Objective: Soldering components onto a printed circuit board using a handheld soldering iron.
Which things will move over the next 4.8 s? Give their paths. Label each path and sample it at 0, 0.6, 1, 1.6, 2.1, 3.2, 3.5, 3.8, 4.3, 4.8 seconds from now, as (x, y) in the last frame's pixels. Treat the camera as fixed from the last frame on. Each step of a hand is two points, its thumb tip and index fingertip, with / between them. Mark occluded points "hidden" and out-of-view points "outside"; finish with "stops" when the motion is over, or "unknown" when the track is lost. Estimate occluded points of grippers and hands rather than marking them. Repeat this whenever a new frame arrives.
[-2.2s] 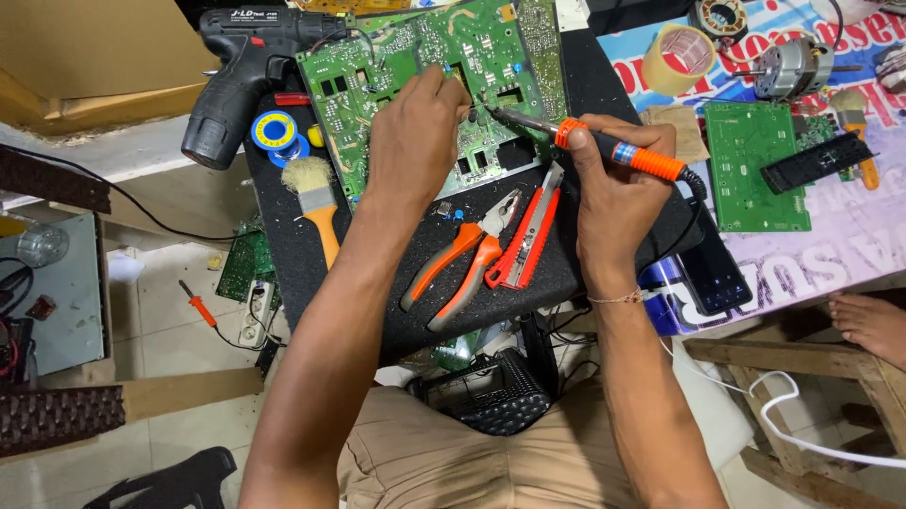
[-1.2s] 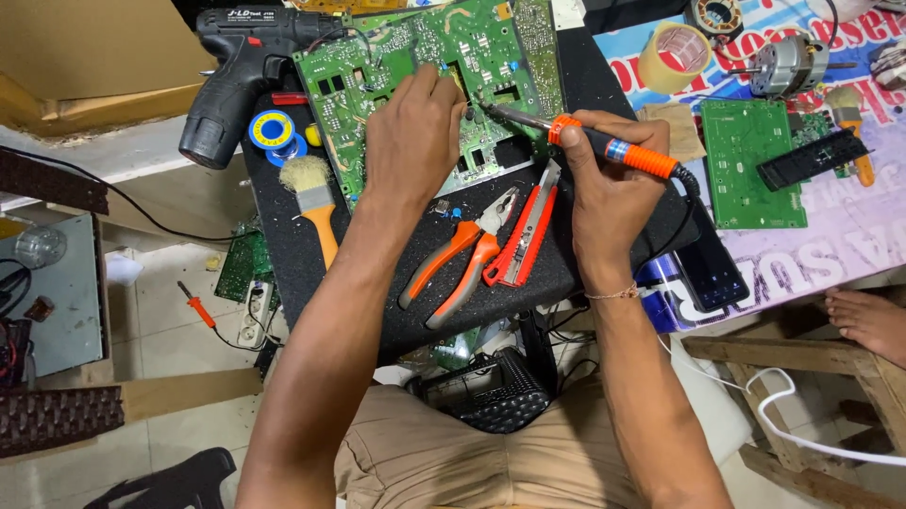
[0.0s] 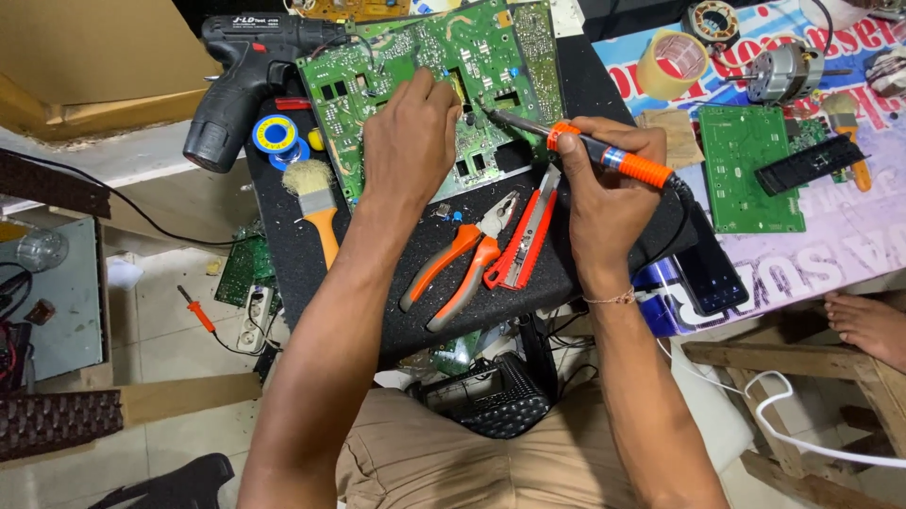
right hand: (566, 131)/(604, 143) (586, 130)/(618, 138) (577, 131)/(609, 141) stops

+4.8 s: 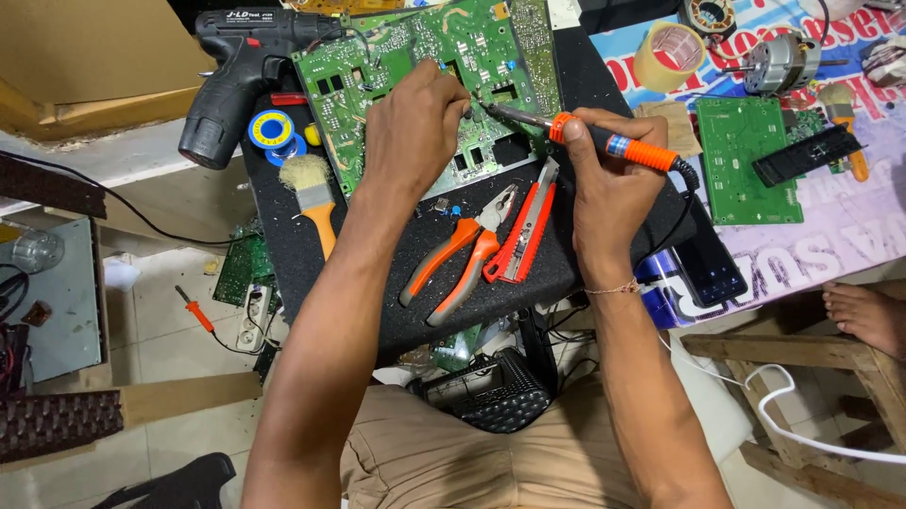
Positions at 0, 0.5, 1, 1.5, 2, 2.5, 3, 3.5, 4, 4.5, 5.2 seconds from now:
orange and black soldering iron: (573, 130) (578, 130) (579, 129) (583, 126) (622, 124) (646, 122) (654, 127) (653, 125) (652, 125) (644, 126) (638, 127)
left hand: (465, 100)/(459, 102) (456, 99)/(454, 103) (456, 101)/(456, 105) (456, 102)/(453, 106) (444, 88)/(454, 69) (470, 80)/(469, 75) (489, 79)/(473, 84) (481, 91)/(478, 81) (483, 90)/(480, 82) (483, 92)/(479, 83) (462, 86)/(477, 77)
right hand: (572, 119)/(602, 128) (578, 119)/(610, 128) (575, 119)/(607, 126) (581, 116)/(610, 124) (629, 110)/(653, 128) (659, 109)/(674, 127) (664, 112)/(675, 131) (666, 112)/(676, 129) (665, 112)/(674, 130) (661, 115)/(671, 131) (653, 113)/(666, 131)

